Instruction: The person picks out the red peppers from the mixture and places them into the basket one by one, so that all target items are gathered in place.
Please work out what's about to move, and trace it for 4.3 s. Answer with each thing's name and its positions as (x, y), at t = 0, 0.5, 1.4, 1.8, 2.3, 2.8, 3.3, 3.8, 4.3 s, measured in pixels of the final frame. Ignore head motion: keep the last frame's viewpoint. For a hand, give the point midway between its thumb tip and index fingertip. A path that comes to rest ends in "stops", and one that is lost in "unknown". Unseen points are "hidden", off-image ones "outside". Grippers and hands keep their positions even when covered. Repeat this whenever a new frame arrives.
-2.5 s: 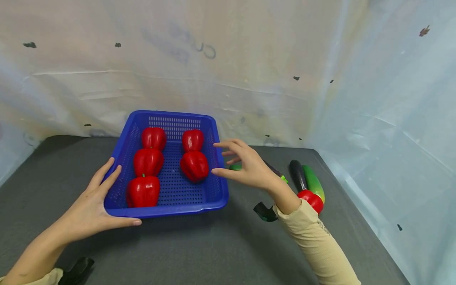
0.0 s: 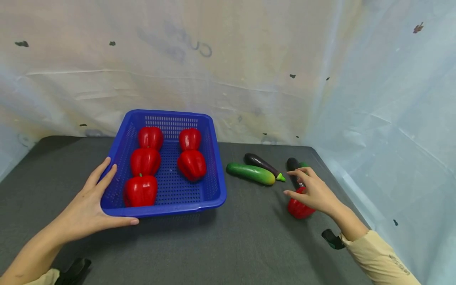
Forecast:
red bell pepper: (301, 203) (303, 203) (305, 202) (301, 202) (287, 194) (273, 185) (256, 175) (244, 166) (235, 158)
right hand: (284, 184) (294, 192) (297, 201) (293, 202) (282, 196) (269, 189) (256, 180) (247, 173) (237, 165)

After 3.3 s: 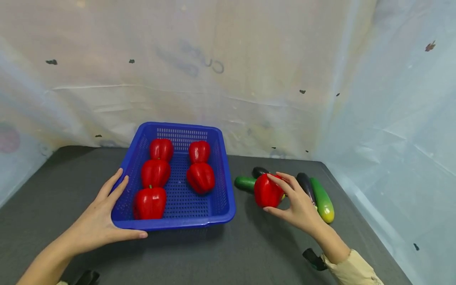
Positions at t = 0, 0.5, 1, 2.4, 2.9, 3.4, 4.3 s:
red bell pepper: (269, 191) (258, 183) (249, 175) (216, 186) (212, 192) (209, 197) (202, 201)
right hand: (265, 194) (256, 186) (246, 178) (210, 188) (206, 196) (202, 198) (195, 204)

